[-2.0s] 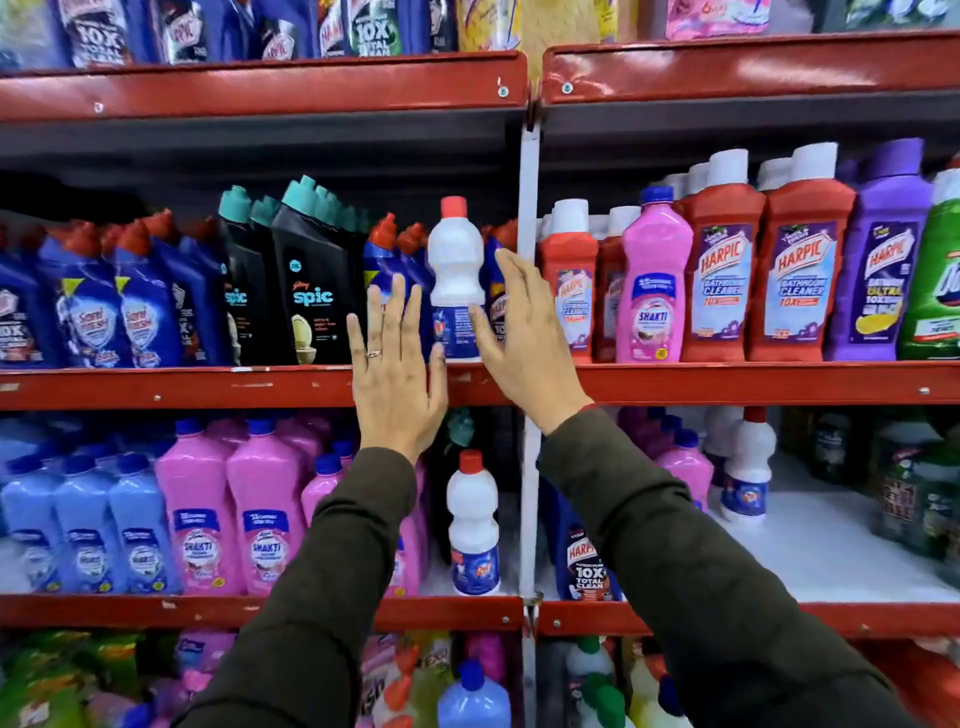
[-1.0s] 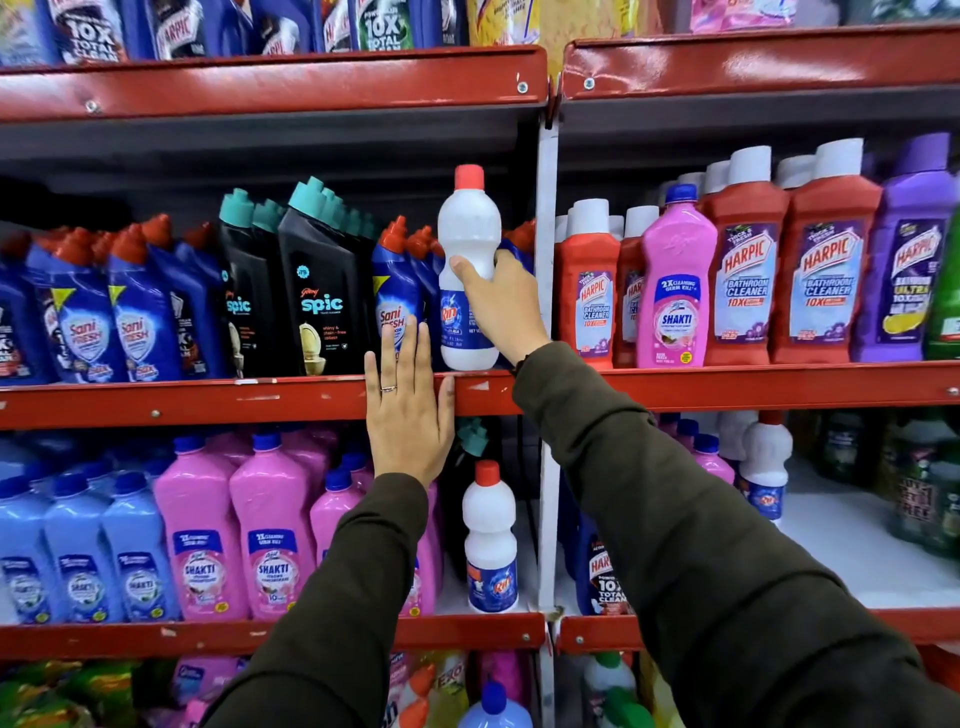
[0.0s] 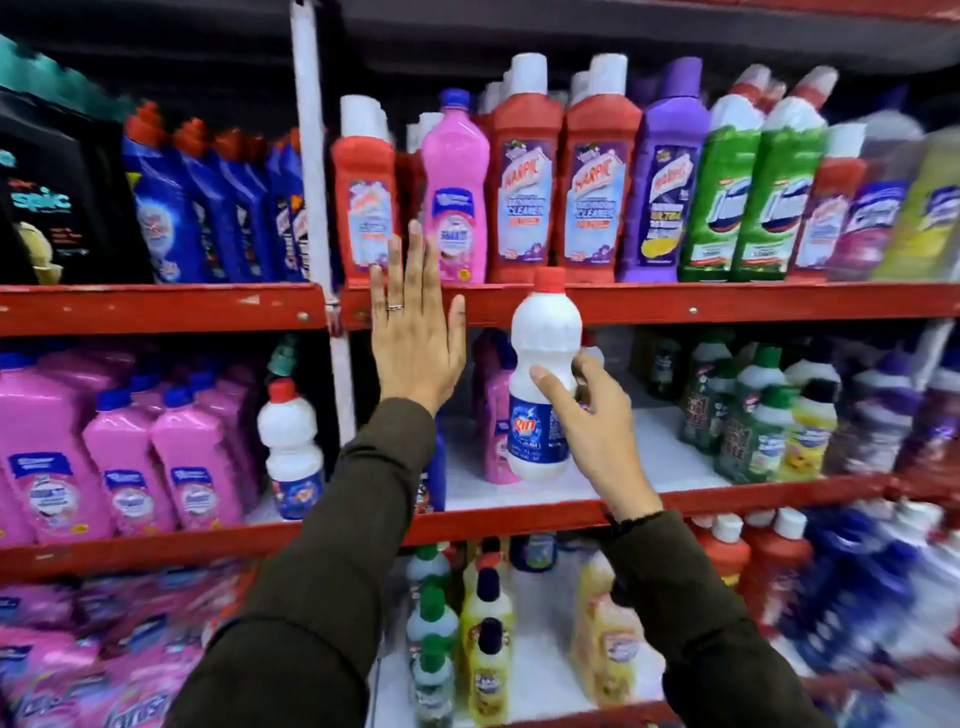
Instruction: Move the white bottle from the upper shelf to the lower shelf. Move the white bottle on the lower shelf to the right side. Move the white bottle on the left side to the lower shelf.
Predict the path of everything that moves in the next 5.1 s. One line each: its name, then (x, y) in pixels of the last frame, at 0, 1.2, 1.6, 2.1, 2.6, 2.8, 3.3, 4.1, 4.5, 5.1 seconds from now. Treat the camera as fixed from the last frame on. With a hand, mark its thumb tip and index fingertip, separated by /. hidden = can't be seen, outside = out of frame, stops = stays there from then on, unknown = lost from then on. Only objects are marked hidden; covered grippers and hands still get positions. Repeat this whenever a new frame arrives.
white bottle with red cap: (543, 378) (600, 405) (598, 405) stops
white bottle with red cap: (291, 452) (291, 452) (291, 452) (291, 452) (291, 452) (291, 452) (291, 452) (291, 449) (292, 444) (481, 466)
left hand: (452, 294)/(420, 237) (499, 294)/(468, 249) (500, 296)/(471, 249) (500, 297)/(472, 250) (501, 297)/(471, 250) (493, 313)/(464, 263) (317, 436)/(284, 387) (266, 501)/(221, 463) (265, 502)/(224, 463) (421, 500)/(387, 453)
right hand: (540, 374)/(543, 378) (592, 409)/(607, 399) (591, 409)/(604, 399) (590, 410)/(601, 398) (595, 406)/(617, 388) (597, 402)/(628, 375) (432, 433)/(456, 393) (274, 458)/(309, 422) (279, 452)/(315, 403) (471, 469)/(497, 426)

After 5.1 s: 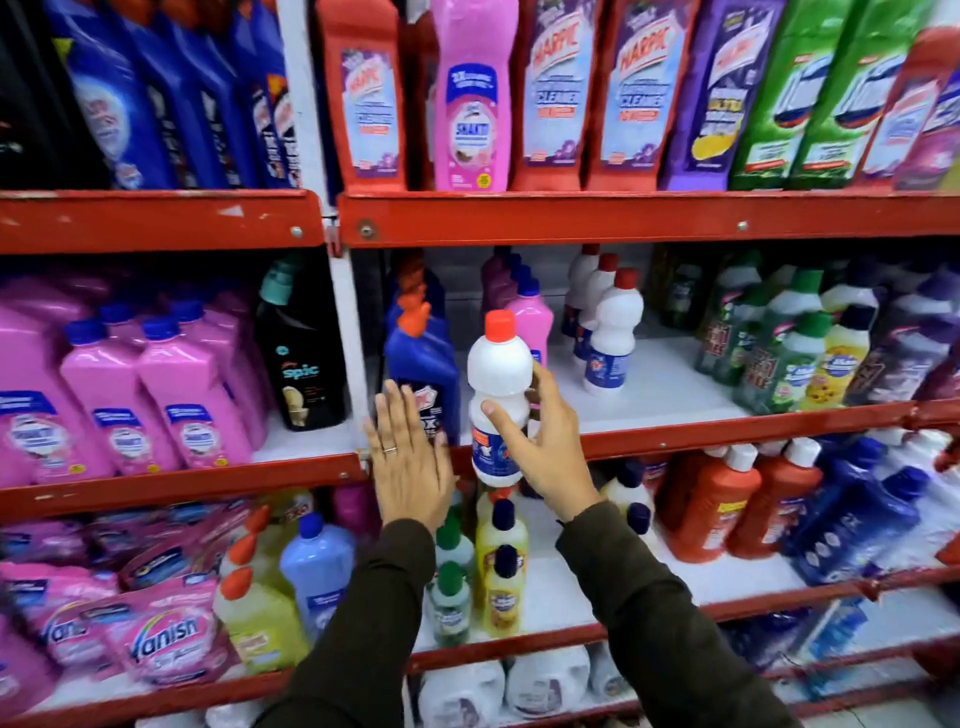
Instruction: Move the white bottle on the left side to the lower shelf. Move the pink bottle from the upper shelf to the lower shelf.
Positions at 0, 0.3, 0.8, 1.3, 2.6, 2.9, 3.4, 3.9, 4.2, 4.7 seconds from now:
white bottle with red cap: (499, 401) (617, 370) (648, 357) (644, 357) (654, 348) stops
pink Shakti bottle with blue cap: (473, 81) (473, 81) (473, 81) (473, 81) (471, 65) (471, 67) (497, 21) (561, 153) (592, 298) (559, 363)
left hand: (432, 435)/(395, 387) (533, 424)/(513, 371) (536, 418)/(515, 373) (536, 418)/(515, 374) (403, 228)/(360, 160) (404, 227)/(361, 157) (404, 226)/(361, 158) (446, 269)/(409, 204) (496, 370)/(468, 317) (502, 430)/(477, 389)
right hand: (489, 404)/(515, 358) (607, 372)/(633, 334) (638, 359)/(660, 332) (636, 363)/(655, 333) (431, 104)/(524, 52) (436, 103)/(518, 50) (451, 52)/outside (524, 180)/(595, 130) (565, 323)/(612, 272) (544, 390)/(577, 344)

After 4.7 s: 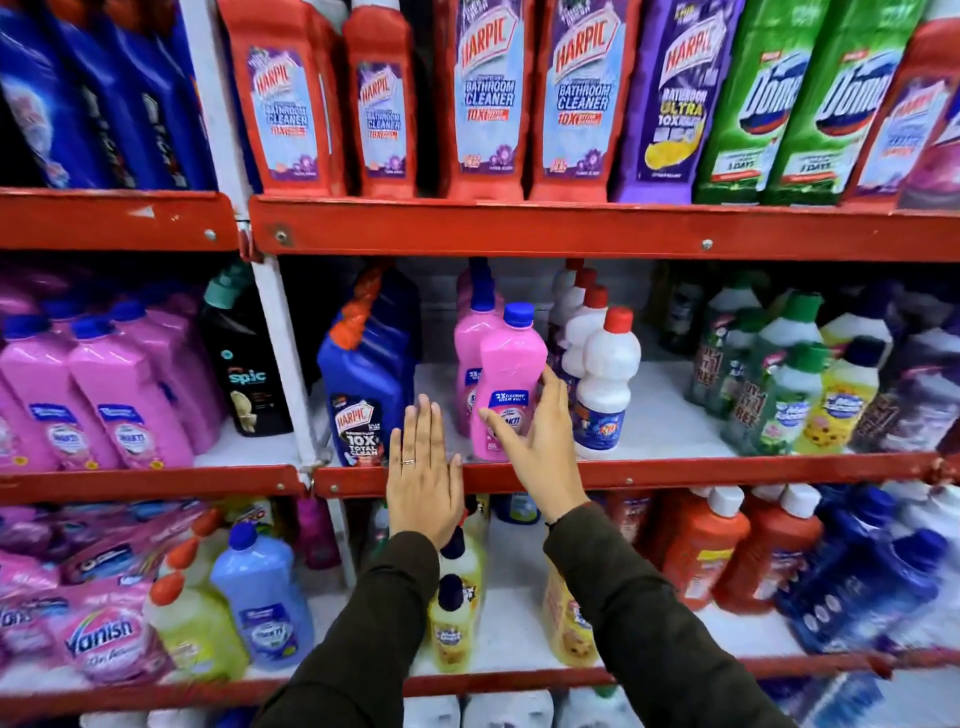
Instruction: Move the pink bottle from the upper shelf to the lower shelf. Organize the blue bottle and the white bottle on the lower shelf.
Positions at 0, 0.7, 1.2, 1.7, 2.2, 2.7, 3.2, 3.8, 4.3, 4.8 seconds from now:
pink Shakti bottle with blue cap: (509, 384) (491, 387) stops
left hand: (449, 452)/(427, 406) (451, 455)/(429, 408) (455, 412)/(445, 394) (466, 407)/(465, 406) (380, 437)/(363, 405) (330, 442)/(319, 419) (328, 429)/(341, 417) (441, 477)/(427, 444) (581, 391)/(581, 402) (586, 403)/(587, 406)
right hand: (486, 413)/(529, 365) (472, 418)/(509, 377) (528, 413)/(508, 413) (523, 426)/(506, 422) (475, 434)/(458, 429) (397, 428)/(391, 428) (404, 431)/(385, 432) (566, 447)/(538, 440) (662, 401)/(625, 408) (653, 403)/(618, 409)

